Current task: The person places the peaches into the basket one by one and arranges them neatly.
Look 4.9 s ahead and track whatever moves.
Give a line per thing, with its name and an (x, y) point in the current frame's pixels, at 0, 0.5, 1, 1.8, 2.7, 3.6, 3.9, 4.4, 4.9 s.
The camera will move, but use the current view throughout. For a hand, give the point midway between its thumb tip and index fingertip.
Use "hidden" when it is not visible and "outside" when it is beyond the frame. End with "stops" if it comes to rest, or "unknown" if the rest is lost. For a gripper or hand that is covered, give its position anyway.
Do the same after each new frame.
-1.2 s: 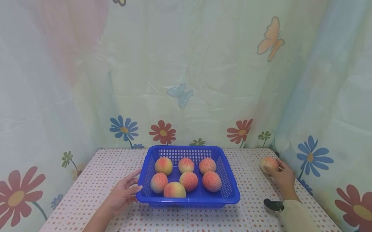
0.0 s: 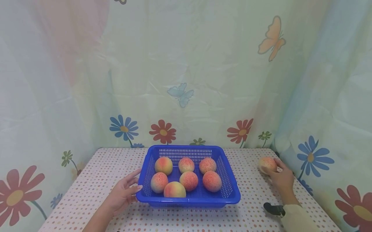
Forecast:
pink and yellow peach: (267, 166) (264, 166) (260, 167) (251, 167) (244, 170) (222, 172) (213, 177) (205, 184) (202, 192)
right hand: (278, 163) (274, 164) (271, 164) (262, 164) (255, 167) (232, 170) (222, 174) (212, 181) (211, 185)

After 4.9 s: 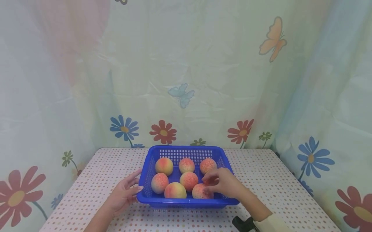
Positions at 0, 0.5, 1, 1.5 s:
right hand: (211, 186) (211, 188) (212, 188) (218, 180)

